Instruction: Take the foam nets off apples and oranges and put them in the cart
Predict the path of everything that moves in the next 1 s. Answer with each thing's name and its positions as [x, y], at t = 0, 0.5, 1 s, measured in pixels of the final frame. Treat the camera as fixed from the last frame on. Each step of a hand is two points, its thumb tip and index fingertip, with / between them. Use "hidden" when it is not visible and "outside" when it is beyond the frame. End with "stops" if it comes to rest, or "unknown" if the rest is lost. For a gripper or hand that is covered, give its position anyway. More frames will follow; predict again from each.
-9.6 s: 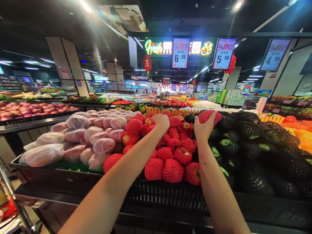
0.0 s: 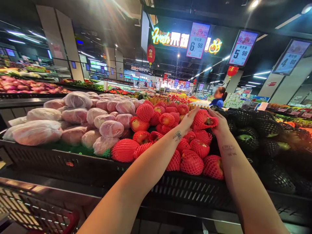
apple in red foam net: [204, 122] [204, 127] [196, 123]
right hand: [205, 109]/[209, 111] [202, 112]/[207, 118] [194, 114]/[192, 119]

